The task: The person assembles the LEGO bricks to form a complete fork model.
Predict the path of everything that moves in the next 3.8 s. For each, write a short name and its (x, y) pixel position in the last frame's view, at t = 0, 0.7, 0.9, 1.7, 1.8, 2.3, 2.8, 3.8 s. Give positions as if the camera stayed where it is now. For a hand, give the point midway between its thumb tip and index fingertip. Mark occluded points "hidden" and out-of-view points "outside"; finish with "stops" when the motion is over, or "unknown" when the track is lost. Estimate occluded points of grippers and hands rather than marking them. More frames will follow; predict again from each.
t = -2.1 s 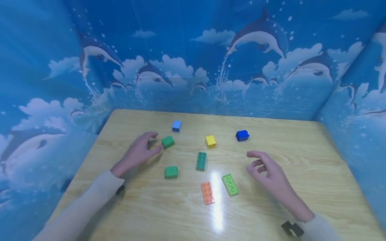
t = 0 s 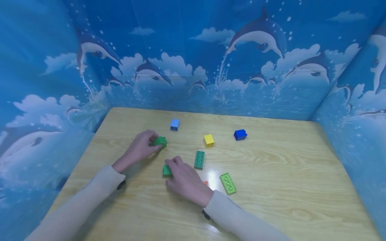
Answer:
green square brick: (160, 142) (155, 146) (155, 146) (154, 146) (154, 146) (153, 145) (153, 148) hidden
green square brick: (167, 171) (167, 171) (167, 167) (158, 159) (158, 157) (156, 149) (156, 143) (152, 142)
left hand: (159, 143) (152, 145) stops
right hand: (166, 171) (165, 173) (164, 168) (156, 158) (156, 156) (155, 150) (154, 142) (150, 141)

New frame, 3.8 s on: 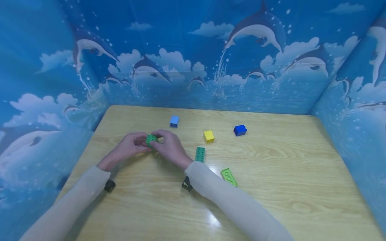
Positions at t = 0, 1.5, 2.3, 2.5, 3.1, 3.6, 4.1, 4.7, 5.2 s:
orange flat plate: (211, 189) (211, 189) (211, 189) (211, 189) (211, 189) (211, 190) (209, 191) (204, 187) (203, 185)
left hand: (152, 144) (139, 147) (155, 165) (166, 170) (193, 181) (204, 184) (204, 186) (199, 184) (199, 184)
right hand: (149, 139) (161, 134) (195, 145) (208, 149) (226, 168) (227, 178) (231, 180) (236, 177) (236, 175)

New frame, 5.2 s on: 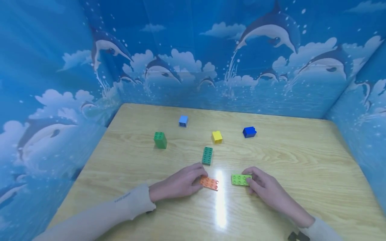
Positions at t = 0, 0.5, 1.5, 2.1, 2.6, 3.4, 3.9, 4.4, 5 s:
lime green flat plate: (241, 180) (238, 184) (230, 185) stops
right hand: (244, 177) (244, 184) (235, 188) (235, 187) (235, 183) (256, 145) (255, 134) (251, 133) (251, 140)

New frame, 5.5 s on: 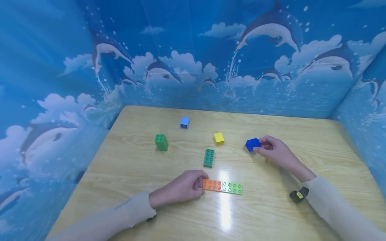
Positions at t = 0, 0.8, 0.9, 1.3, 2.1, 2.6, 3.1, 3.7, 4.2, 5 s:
dark blue square brick: (253, 145) (246, 169) (244, 173) (243, 182) (240, 187) stops
right hand: (255, 146) (249, 169) (247, 173) (243, 184) (240, 189) (239, 188) (239, 190) (238, 188) (242, 165) (226, 138)

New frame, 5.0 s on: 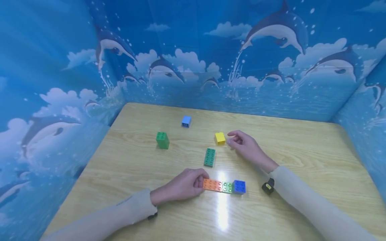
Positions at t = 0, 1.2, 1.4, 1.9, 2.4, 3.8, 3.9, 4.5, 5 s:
yellow square brick: (220, 139) (221, 141) (222, 142) (225, 144) (228, 152) (226, 183) stops
right hand: (227, 138) (220, 138) (221, 139) (226, 141) (228, 149) (225, 184) stops

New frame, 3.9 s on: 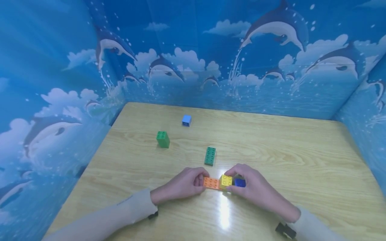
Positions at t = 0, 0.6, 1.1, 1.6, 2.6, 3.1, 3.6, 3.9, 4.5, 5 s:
light blue square brick: (186, 120) (186, 120) (186, 120) (186, 120) (186, 120) (186, 119) (186, 119) (188, 122) (193, 125) (198, 132)
left hand: (206, 184) (206, 184) (206, 184) (197, 167) (189, 117) (185, 115) (186, 118) (188, 120) (191, 122) (197, 128)

